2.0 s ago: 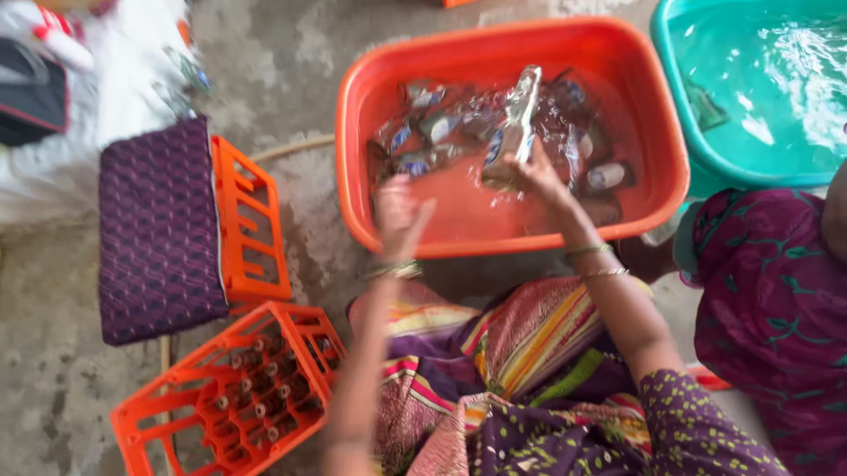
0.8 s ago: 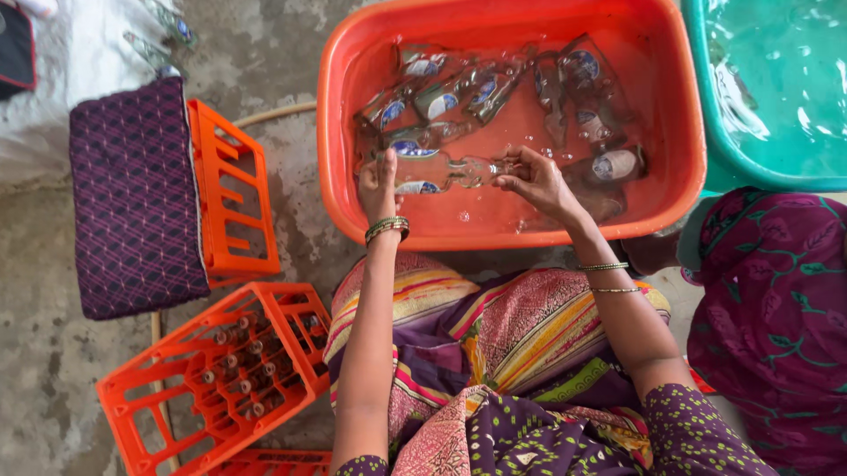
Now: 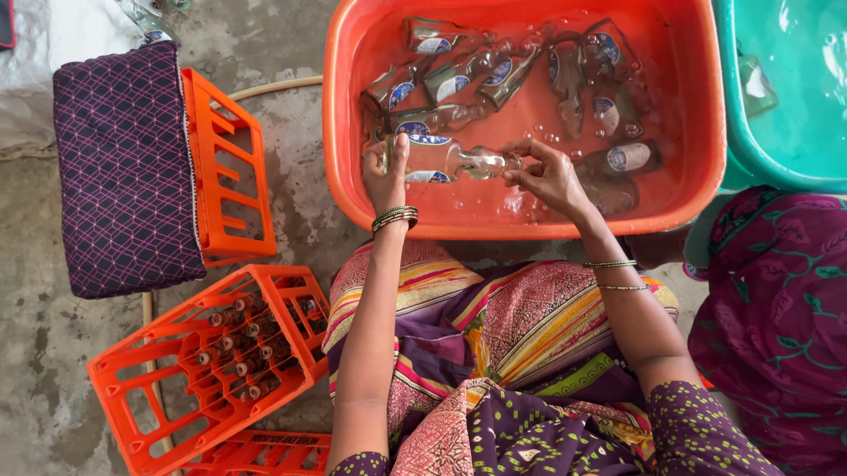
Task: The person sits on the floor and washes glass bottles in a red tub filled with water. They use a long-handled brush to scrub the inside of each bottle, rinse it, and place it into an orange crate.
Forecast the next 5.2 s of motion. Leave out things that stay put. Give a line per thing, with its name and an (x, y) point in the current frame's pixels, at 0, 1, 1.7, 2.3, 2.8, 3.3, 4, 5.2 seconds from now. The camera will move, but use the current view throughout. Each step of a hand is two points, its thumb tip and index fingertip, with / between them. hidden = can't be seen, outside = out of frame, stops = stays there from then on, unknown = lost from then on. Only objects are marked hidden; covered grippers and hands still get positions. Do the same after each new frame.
clear glass bottle with blue label: (443, 160) (444, 161) (445, 160) (448, 160) (494, 179) (494, 177) (469, 167) (504, 130)
left hand: (402, 136)/(395, 148) (408, 139)/(396, 143) (411, 137)/(399, 142) (420, 143)/(400, 143) (470, 204)/(462, 166) (463, 206)/(456, 168) (425, 140)/(423, 149) (506, 166)/(501, 119)
right hand: (508, 172)/(506, 150) (507, 177)/(503, 154) (502, 181)/(503, 154) (505, 182)/(504, 154) (547, 188)/(544, 169) (527, 186)/(531, 160) (528, 157)/(534, 171) (508, 177)/(512, 163)

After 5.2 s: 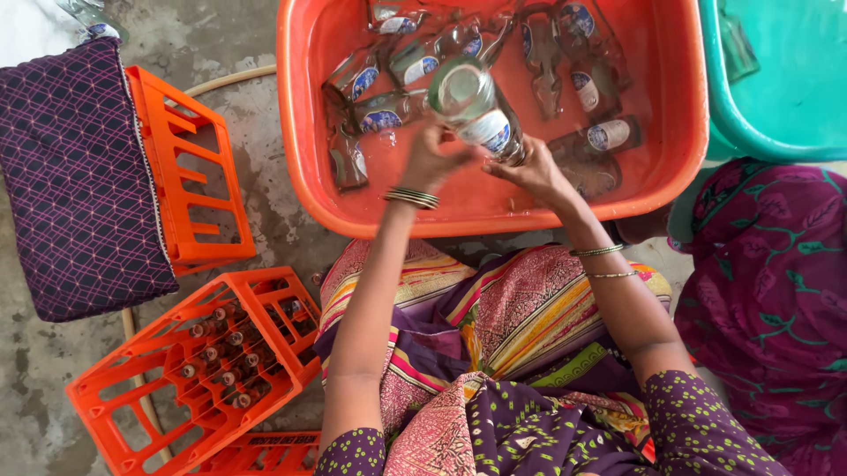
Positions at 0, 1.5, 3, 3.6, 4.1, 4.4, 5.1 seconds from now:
clear glass bottle with blue label: (479, 115) (219, 386) (229, 383) stops
clear glass bottle with blue label: (389, 112) (389, 112) (430, 112) (466, 111) (460, 129) (455, 133) (439, 126)
left hand: (483, 154)/(475, 104) (202, 406)/(189, 392) (396, 137)/(353, 104) (408, 106)/(414, 114) (418, 125)/(415, 125) (417, 118)/(403, 110) (410, 106)/(390, 87)
right hand: (488, 163)/(491, 148) (462, 221)/(458, 204) (478, 115)/(440, 66) (527, 85)/(522, 60) (536, 91)/(541, 123) (522, 112)/(524, 137) (496, 147)/(502, 121)

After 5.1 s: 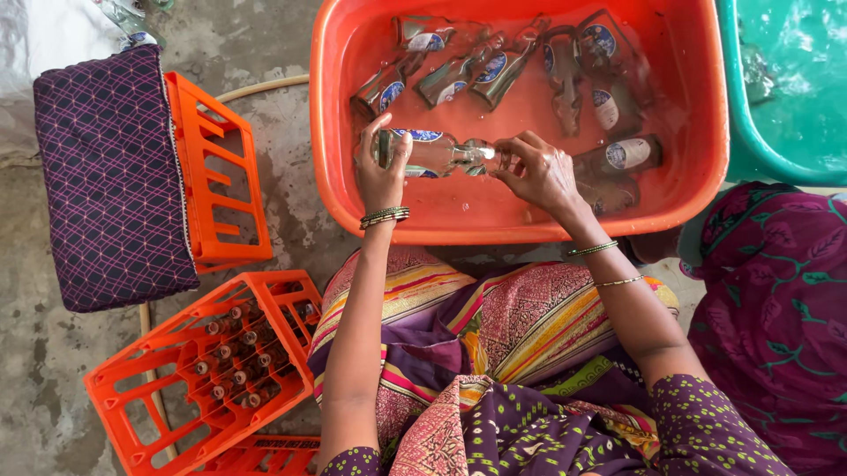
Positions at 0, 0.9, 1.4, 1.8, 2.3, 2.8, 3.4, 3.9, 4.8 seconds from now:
left hand: (407, 133)/(389, 114) (417, 138)/(394, 118) (419, 139)/(395, 119) (418, 139)/(395, 119) (418, 140)/(395, 120) (413, 140)/(393, 119) (413, 142)/(394, 125) (415, 144)/(396, 128) (425, 149)/(395, 128)

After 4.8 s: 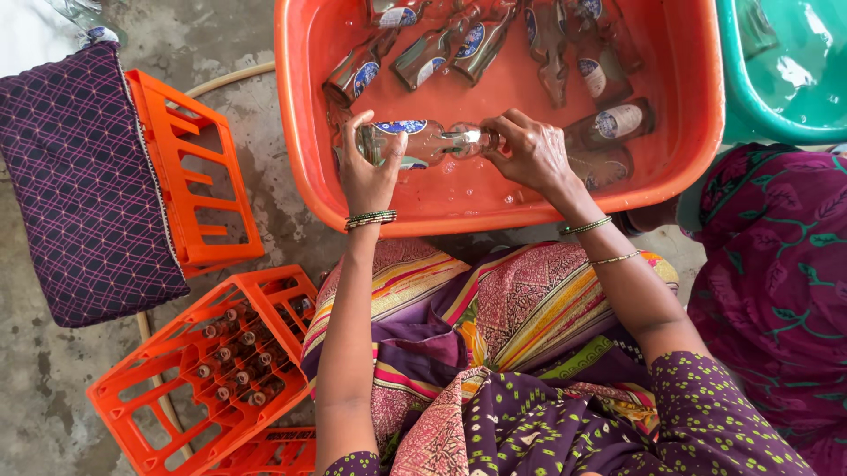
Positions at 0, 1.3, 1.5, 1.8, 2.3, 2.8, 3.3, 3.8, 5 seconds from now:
clear glass bottle with blue label: (418, 143) (445, 153) (430, 147) (427, 140) (417, 71) (400, 67) (120, 379) (212, 353) (216, 335)
left hand: (402, 133)/(370, 114) (415, 187)/(397, 148) (406, 170)/(383, 127) (409, 153)/(373, 105) (469, 134)/(461, 99) (438, 113)/(400, 89) (157, 390)/(140, 392) (204, 362)/(184, 356) (208, 332)/(206, 330)
right hand: (483, 153)/(485, 128) (499, 160)/(500, 130) (490, 163)/(493, 129) (487, 162)/(492, 132) (463, 159)/(459, 151) (437, 172)/(443, 151) (440, 245)/(418, 203) (434, 243)/(424, 221) (419, 51)/(418, 25)

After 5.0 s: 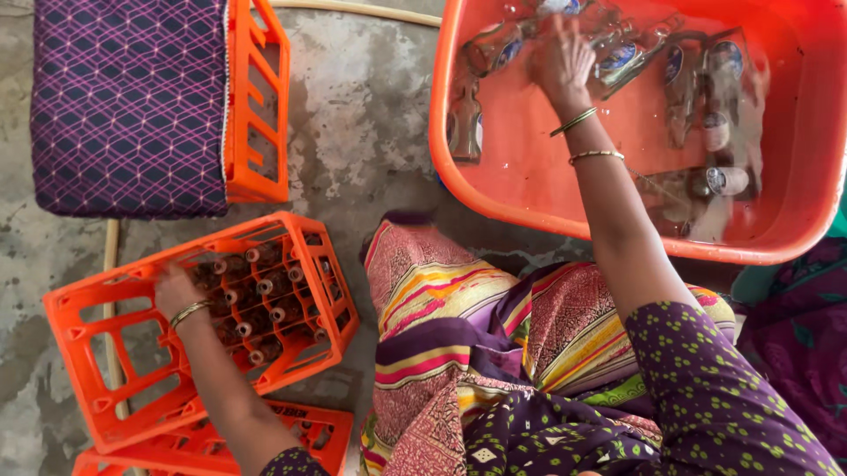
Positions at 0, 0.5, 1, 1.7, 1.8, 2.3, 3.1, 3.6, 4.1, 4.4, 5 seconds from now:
clear glass bottle with blue label: (193, 282) (190, 280) (205, 283) (240, 290) stops
clear glass bottle with blue label: (566, 50) (628, 74) (664, 115) (685, 107) (664, 122) (626, 132) (641, 135) (640, 134) (651, 131) (661, 134) (663, 133)
left hand: (184, 276)/(182, 273) (200, 284)/(175, 279) (301, 251)/(281, 229) (578, 118)/(560, 124) (558, 112)/(550, 135) (558, 105)/(533, 103) (575, 95)/(556, 81) (570, 97)/(552, 82) (611, 118)/(582, 80) (636, 131)/(611, 80) (640, 132)/(616, 82)
right hand: (542, 48)/(553, 22) (606, 92)/(614, 57) (627, 112)/(663, 77) (715, 108)/(722, 65) (716, 112)/(722, 71) (663, 150)/(666, 127) (639, 175)/(649, 142) (637, 174)/(645, 143) (630, 179)/(635, 142) (626, 179)/(631, 148) (619, 180)/(626, 144)

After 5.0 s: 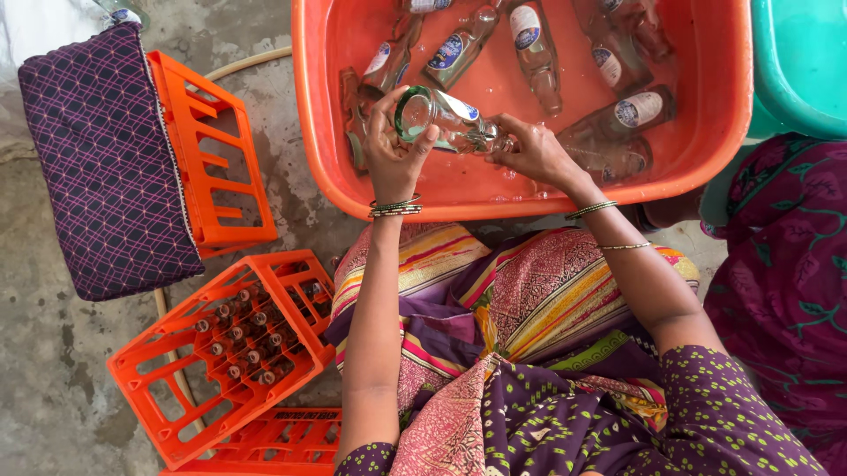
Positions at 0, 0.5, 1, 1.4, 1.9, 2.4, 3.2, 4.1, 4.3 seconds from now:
clear glass bottle with blue label: (450, 123) (455, 136) (466, 165) (467, 163) (469, 169) (488, 121) (429, 122) (434, 136) (437, 132)
left hand: (433, 127)/(407, 90) (440, 154)/(416, 124) (429, 187)/(420, 152) (439, 192)/(423, 156) (424, 175)/(414, 158) (421, 140)/(397, 109) (388, 117)/(387, 124) (398, 110)/(383, 105) (414, 109)/(385, 85)
right hand: (488, 159)/(489, 123) (512, 152)/(509, 134) (520, 170)/(519, 153) (522, 162)/(521, 149) (526, 163)/(522, 147) (519, 99)/(541, 97) (510, 108)/(513, 121) (493, 167)/(502, 142) (493, 169)/(499, 142)

